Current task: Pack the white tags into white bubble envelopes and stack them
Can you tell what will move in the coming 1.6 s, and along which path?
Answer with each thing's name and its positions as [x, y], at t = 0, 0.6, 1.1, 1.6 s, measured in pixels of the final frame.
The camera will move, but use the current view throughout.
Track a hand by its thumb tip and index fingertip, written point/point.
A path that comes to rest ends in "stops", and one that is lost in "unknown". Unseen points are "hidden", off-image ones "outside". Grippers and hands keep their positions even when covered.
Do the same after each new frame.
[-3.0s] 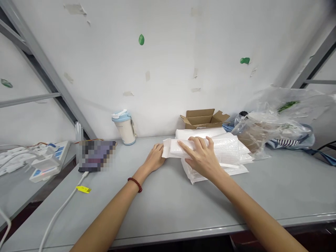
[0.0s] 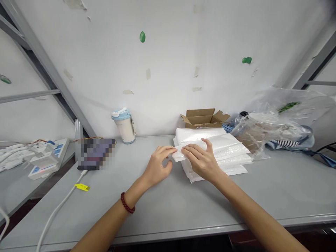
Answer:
left hand: [172, 158]/[180, 151] [182, 149]/[181, 151] [187, 139]/[182, 132] [217, 159]/[208, 143]
right hand: [192, 152]/[182, 153] [192, 145]/[191, 140] [197, 142]/[195, 142] [256, 160]/[248, 168]

